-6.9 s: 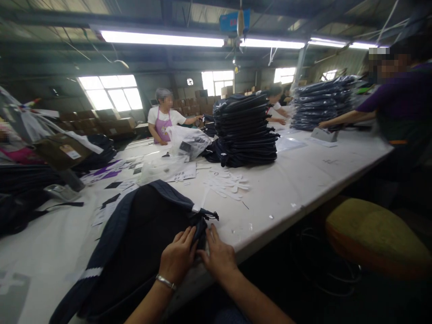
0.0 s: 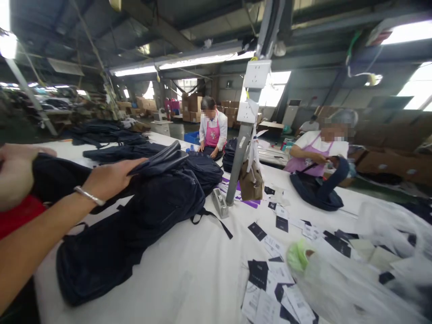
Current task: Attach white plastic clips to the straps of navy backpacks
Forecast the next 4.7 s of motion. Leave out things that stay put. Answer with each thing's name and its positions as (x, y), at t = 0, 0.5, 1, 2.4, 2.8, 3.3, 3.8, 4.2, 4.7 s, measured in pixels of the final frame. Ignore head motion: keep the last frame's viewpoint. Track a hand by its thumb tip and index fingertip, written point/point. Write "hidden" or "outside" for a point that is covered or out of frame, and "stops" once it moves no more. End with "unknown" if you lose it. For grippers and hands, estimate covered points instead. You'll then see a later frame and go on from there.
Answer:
navy backpack with black back panel: (161, 180) hidden outside hidden hidden outside hidden hidden outside

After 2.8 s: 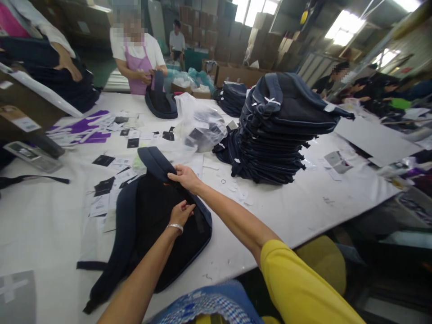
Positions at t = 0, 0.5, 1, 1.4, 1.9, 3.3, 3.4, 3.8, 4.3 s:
navy backpack with black back panel: (164, 225) (168, 214) (169, 215) (171, 214) (167, 219) (159, 230) (158, 232) stops
left hand: (197, 204)/(189, 208) (199, 204)/(193, 211) (202, 203)/(201, 200) (201, 202)/(201, 201) unknown
right hand: (165, 174)/(170, 173) (169, 177)/(172, 175) (188, 172)/(185, 173) (184, 172)/(182, 172) (208, 210)/(206, 211) (199, 239)/(198, 231) (198, 242)/(198, 235) (218, 230)/(216, 227) (219, 230)/(220, 229)

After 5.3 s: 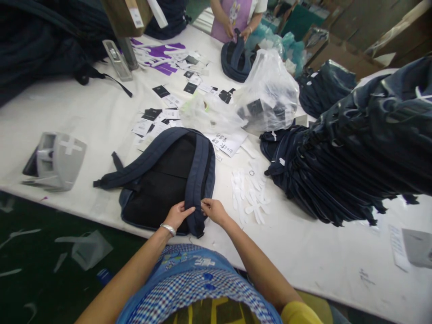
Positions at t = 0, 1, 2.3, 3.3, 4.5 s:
white plastic clip strip: (203, 208) (200, 212) (193, 218) (182, 218) (182, 220)
left hand: (195, 208)/(195, 202) (194, 211)/(193, 205) (186, 217)/(184, 218) (185, 220)/(183, 218) (180, 221)/(181, 218)
right hand: (202, 206)/(199, 206) (195, 214)/(195, 214) (203, 218)/(197, 217) (187, 216)/(186, 216) (185, 220)/(186, 220)

